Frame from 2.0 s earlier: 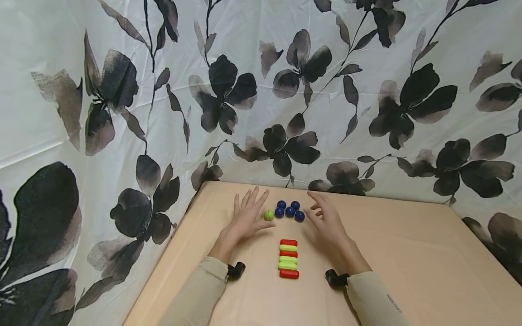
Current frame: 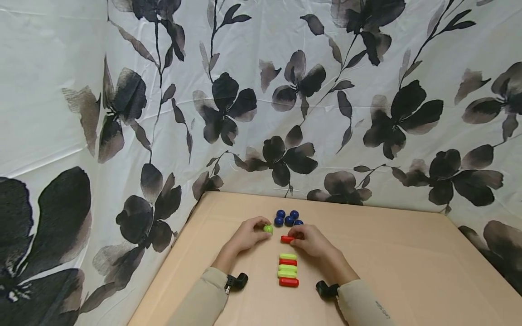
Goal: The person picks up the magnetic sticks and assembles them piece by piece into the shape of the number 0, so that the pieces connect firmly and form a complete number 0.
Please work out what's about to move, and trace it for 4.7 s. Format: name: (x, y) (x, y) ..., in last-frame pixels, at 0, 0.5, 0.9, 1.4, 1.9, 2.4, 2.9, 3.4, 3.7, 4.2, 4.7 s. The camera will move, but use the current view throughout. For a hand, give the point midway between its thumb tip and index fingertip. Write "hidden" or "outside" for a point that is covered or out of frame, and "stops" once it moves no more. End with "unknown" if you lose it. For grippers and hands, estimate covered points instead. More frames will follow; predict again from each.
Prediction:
dark blue magnetic ball: (299, 223) (299, 223) (298, 223) (298, 223) (298, 224) (300, 227) (301, 230) (302, 234) stops
right hand: (287, 242) (287, 236) (286, 237) (292, 232) (298, 223) (297, 227) (298, 230) (298, 235) (296, 236) (295, 238) (295, 232)

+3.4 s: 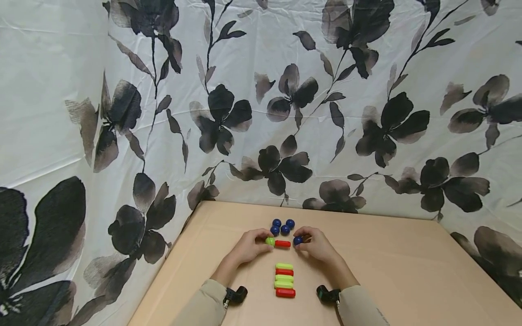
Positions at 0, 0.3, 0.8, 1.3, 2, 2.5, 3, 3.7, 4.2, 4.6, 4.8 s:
lime yellow magnetic stick: (285, 266) (285, 266) (285, 266) (285, 266) (285, 266) (282, 264) (282, 262) (284, 251) (288, 244) (288, 244) (291, 247)
right hand: (293, 242) (292, 243) (291, 245) (291, 239) (285, 253) (282, 264) (281, 265) (283, 254) (287, 247) stops

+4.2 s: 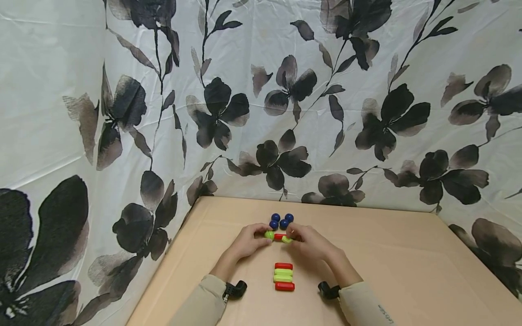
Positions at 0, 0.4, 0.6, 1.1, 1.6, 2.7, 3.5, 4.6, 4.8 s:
lime yellow magnetic stick: (287, 239) (288, 240) (290, 242) (296, 249) stops

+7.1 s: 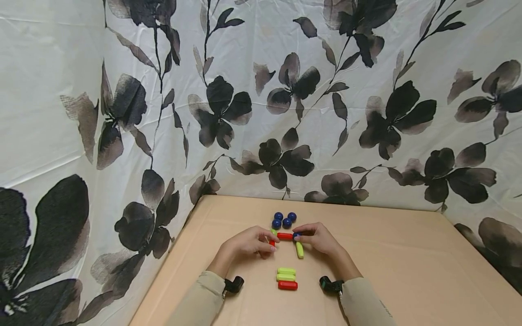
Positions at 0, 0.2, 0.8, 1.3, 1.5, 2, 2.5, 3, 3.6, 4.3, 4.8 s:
dark blue magnetic ball: (292, 216) (292, 216) (292, 216) (292, 216) (292, 216) (291, 217) (294, 220) (298, 221) (301, 222) (303, 226) (302, 235)
left hand: (275, 250) (275, 251) (272, 235) stops
right hand: (292, 237) (293, 236) (292, 237) (295, 225) (296, 219) (293, 215) (293, 218) (295, 222) (297, 222) (299, 228) (299, 239)

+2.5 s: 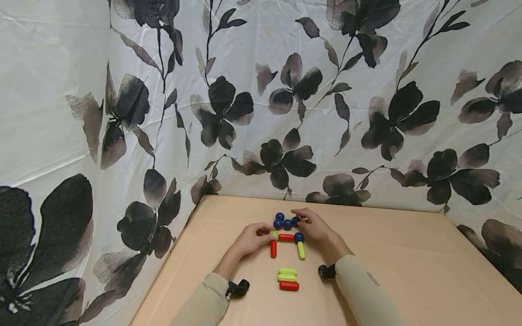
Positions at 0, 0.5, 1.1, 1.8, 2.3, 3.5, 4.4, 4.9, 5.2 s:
dark blue magnetic ball: (295, 221) (300, 222) (303, 222) (304, 227) (303, 236) (304, 261) stops
right hand: (294, 219) (296, 222) (299, 223) (300, 229) (300, 240) (301, 266) stops

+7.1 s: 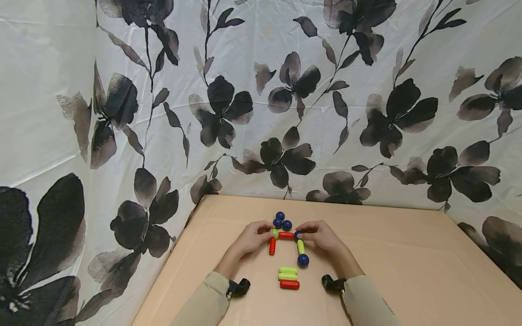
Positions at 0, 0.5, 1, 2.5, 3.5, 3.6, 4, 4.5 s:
dark blue magnetic ball: (277, 223) (277, 223) (275, 221) (275, 219) (274, 230) (276, 232) (276, 247) (277, 255)
left hand: (274, 232) (277, 223) (280, 220) (277, 217) (274, 230) (275, 233) (276, 248) (277, 259)

